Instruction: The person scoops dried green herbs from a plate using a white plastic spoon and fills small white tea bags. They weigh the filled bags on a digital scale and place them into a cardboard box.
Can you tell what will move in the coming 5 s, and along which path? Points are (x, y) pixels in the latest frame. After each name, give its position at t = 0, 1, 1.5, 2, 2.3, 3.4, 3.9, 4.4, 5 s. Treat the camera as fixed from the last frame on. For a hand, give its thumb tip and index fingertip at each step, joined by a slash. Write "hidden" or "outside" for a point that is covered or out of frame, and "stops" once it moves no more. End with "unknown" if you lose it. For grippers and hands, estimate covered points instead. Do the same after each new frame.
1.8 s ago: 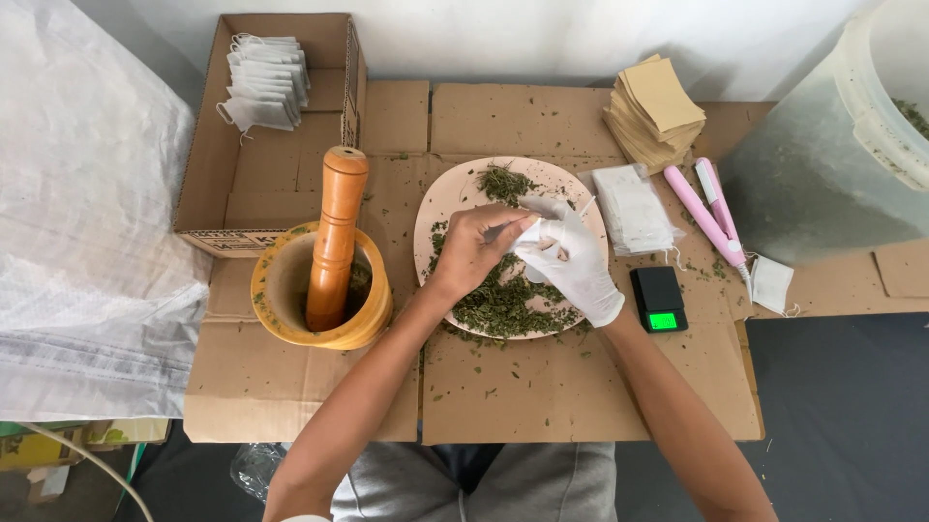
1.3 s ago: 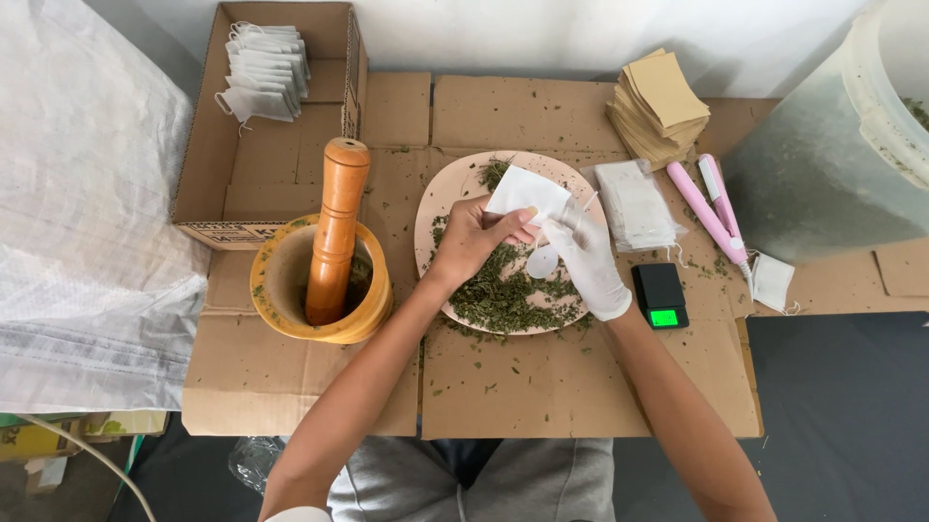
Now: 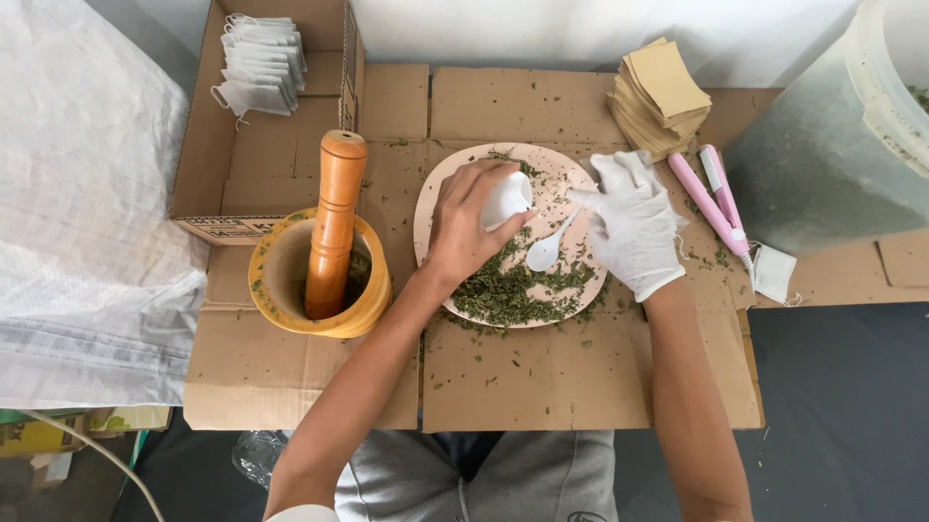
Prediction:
white tea bag: (507, 200) (448, 172) (449, 171) (451, 172) (450, 172) (460, 173) (495, 193) (513, 212) (516, 213)
white plastic spoon: (556, 236) (512, 267) (539, 274) (549, 307) (566, 289) (556, 267) (588, 222) (592, 187) (558, 196)
left hand: (529, 216)/(516, 168) (484, 166)/(445, 132) (486, 166)/(447, 133) (486, 167)/(448, 136) (486, 167)/(450, 137) (494, 173)/(451, 132) (529, 208)/(503, 152) (542, 232)/(531, 181) (537, 229)/(532, 182)
right hand: (597, 217)/(568, 194) (526, 262)/(536, 271) (560, 277)/(565, 276) (575, 303)/(569, 305) (594, 289)/(584, 288) (566, 264)/(571, 271) (608, 227)/(610, 207) (631, 180)/(625, 182) (558, 194)/(576, 182)

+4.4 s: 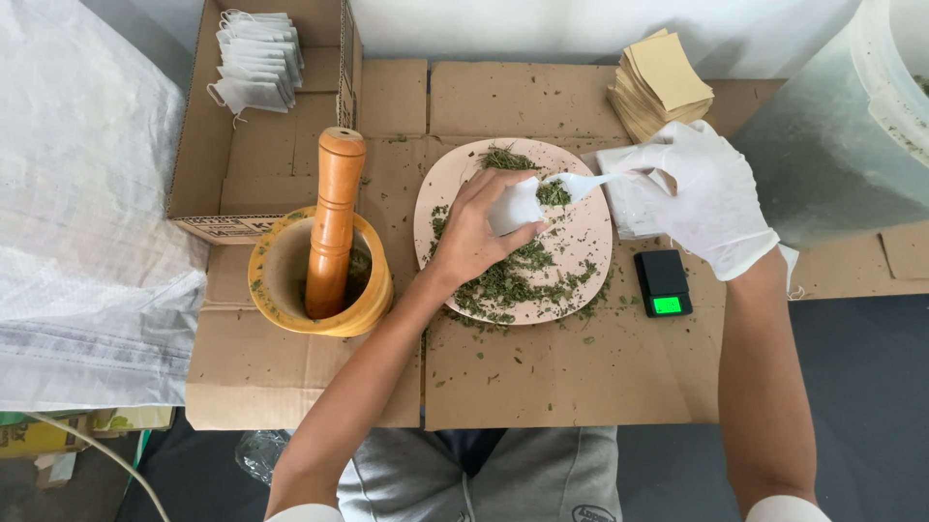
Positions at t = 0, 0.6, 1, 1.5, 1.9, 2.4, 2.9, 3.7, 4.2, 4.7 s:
white tea bag: (515, 207) (518, 209) (509, 200) (462, 168) (469, 171) (489, 177) (519, 207) (524, 214) (526, 211) (468, 174)
white plastic spoon: (595, 181) (564, 190) (582, 184) (551, 229) (558, 228) (595, 210) (618, 177) (566, 184) (576, 188) (519, 264)
left hand: (545, 228)/(532, 175) (539, 224)/(533, 177) (524, 215)/(520, 168) (486, 171)/(459, 134) (497, 172)/(465, 135) (521, 189)/(494, 140) (542, 226)/(534, 171) (542, 229)/(539, 177) (539, 228)/(536, 176) (488, 176)/(459, 130)
right hand: (634, 174)/(628, 176) (561, 189)/(579, 176) (590, 176)/(592, 174) (558, 210)/(554, 217) (568, 220)/(553, 226) (620, 190)/(606, 193) (653, 150)/(631, 165) (548, 169)/(561, 172) (579, 165)/(582, 187) (535, 252)/(518, 269)

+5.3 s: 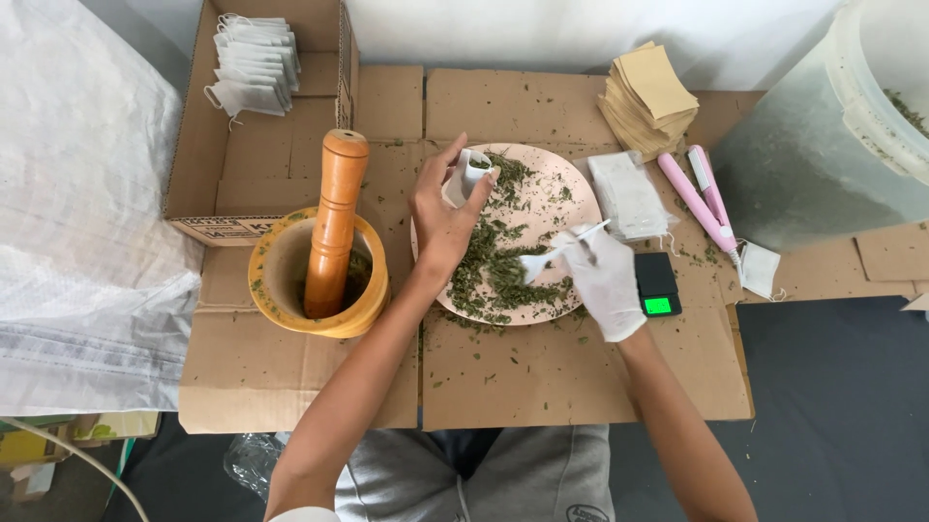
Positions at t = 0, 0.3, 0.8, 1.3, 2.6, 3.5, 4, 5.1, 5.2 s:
white tea bag: (466, 177) (469, 177) (509, 208) (523, 219) (521, 231) (502, 196) (520, 221) (514, 214) (513, 213)
white plastic spoon: (556, 251) (554, 246) (615, 173) (573, 183) (561, 204) (555, 243) (543, 257) stops
left hand: (490, 176)/(462, 133) (492, 178)/(463, 131) (532, 223)/(517, 161) (532, 233)/(530, 177) (515, 206)/(525, 218) (476, 170)/(491, 175) (513, 189)/(527, 184) (530, 206)/(533, 211) (528, 207)/(525, 210)
right hand: (560, 238)/(555, 245) (566, 229)/(555, 234) (646, 151)/(627, 160) (577, 164)/(573, 180) (550, 194)/(556, 210) (574, 240)/(574, 238) (542, 204)/(548, 198) (530, 201)/(540, 196) (529, 208)/(540, 202)

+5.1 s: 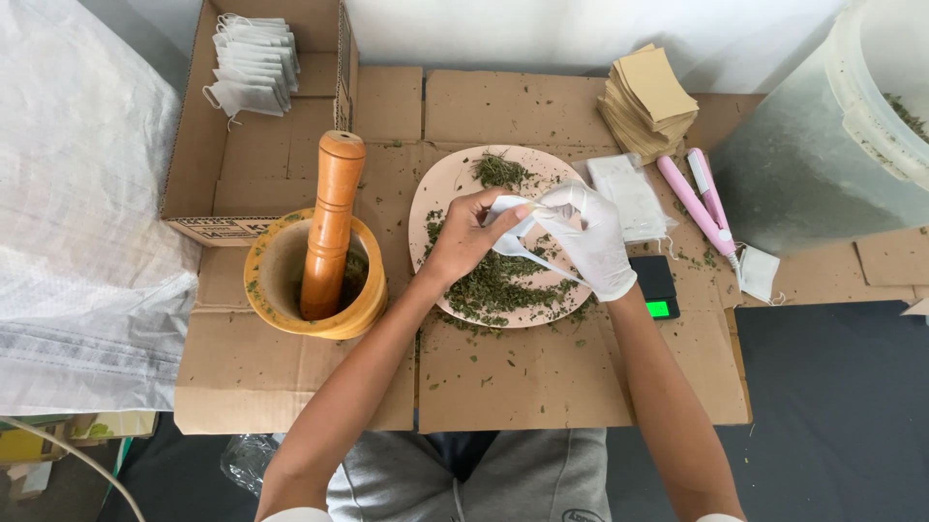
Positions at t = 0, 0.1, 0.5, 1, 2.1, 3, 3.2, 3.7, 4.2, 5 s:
white tea bag: (512, 216) (511, 215) (512, 217) (512, 218) (528, 210) (531, 210) (531, 202) (531, 206) (526, 213) (522, 223)
left hand: (528, 208)/(532, 213) (527, 210)/(524, 213) (528, 217)/(521, 217) (528, 215)/(526, 220) (537, 246)/(540, 218) (534, 227)/(539, 241) (538, 234)/(543, 235) (528, 223)/(539, 218) (524, 213)/(527, 214) (523, 207)/(523, 215)
right hand: (528, 203)/(539, 198) (527, 211)/(538, 204) (534, 209)/(538, 203) (529, 214)/(536, 197) (562, 199)/(548, 194) (544, 206)/(560, 200) (548, 201)/(564, 210) (541, 204)/(559, 200) (538, 202)/(550, 194) (539, 203)/(548, 195)

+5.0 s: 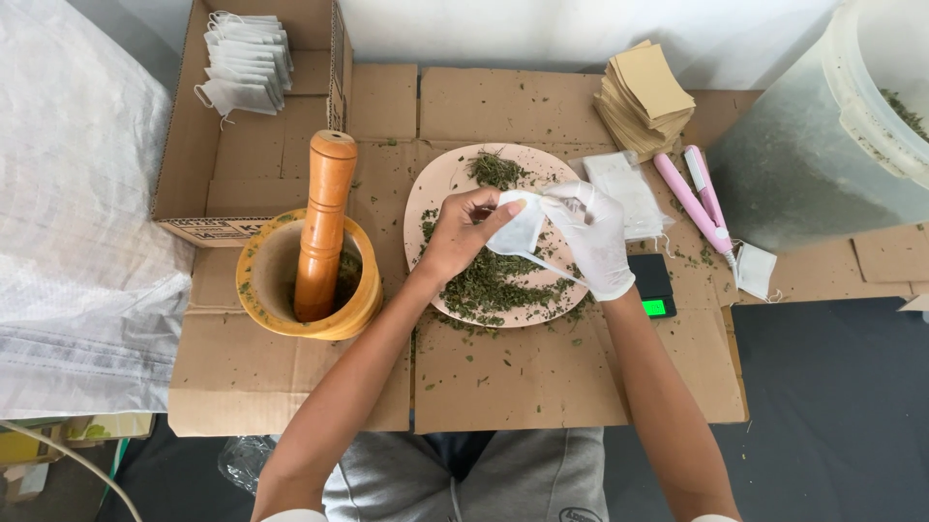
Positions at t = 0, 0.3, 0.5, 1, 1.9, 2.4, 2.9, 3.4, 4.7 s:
white tea bag: (517, 222) (518, 213) (522, 213) (525, 213) (527, 212) (529, 228) (522, 221) (528, 224) (536, 207)
left hand: (518, 205)/(518, 214) (525, 209)/(523, 210) (525, 213)/(522, 215) (526, 213)/(525, 217) (525, 213)/(524, 216) (530, 222)/(531, 227) (517, 205)/(526, 221) (539, 228)/(540, 225) (511, 200)/(530, 220)
right hand: (534, 201)/(543, 193) (528, 204)/(534, 188) (538, 199)/(544, 187) (555, 191)/(551, 186) (575, 187)/(574, 164) (563, 185)/(561, 182) (554, 195)/(550, 192) (541, 202)/(545, 207) (544, 203)/(557, 190)

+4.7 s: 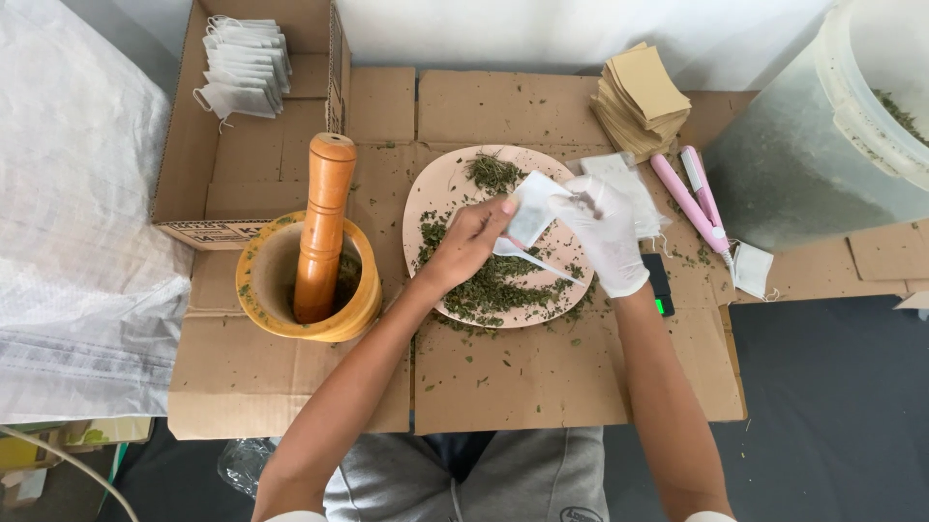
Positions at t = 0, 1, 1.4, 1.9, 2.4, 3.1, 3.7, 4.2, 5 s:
white tea bag: (534, 207) (660, 272) stops
left hand: (510, 201)/(529, 221) (501, 191)/(526, 190) stops
right hand: (543, 203)/(556, 190) (703, 273)/(705, 275) (729, 283)/(716, 280) (724, 279)/(710, 278) (722, 280)/(708, 279) (707, 290)/(704, 270) stops

